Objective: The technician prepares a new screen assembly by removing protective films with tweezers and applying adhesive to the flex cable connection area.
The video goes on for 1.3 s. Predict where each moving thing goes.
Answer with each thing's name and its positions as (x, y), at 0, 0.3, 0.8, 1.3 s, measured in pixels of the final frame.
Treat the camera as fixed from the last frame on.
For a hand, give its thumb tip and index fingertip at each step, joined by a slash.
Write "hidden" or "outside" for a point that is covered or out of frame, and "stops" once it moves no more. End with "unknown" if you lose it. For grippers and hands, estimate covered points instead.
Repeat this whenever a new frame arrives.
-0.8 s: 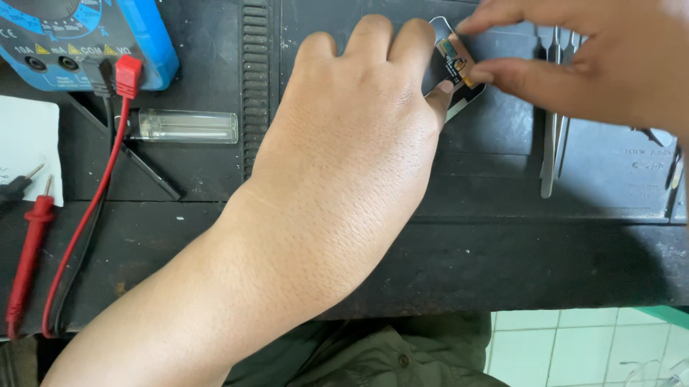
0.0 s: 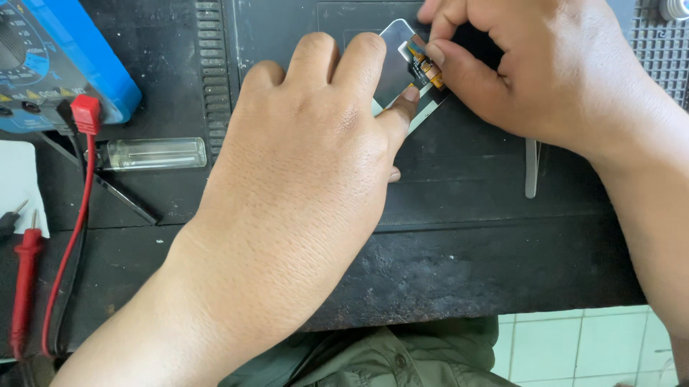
small blue-green protective film: (417, 47) (412, 50) (417, 48) (435, 48)
left hand: (388, 172)/(406, 109) (388, 121)/(392, 128) (386, 166)/(408, 113) (390, 147)/(386, 133)

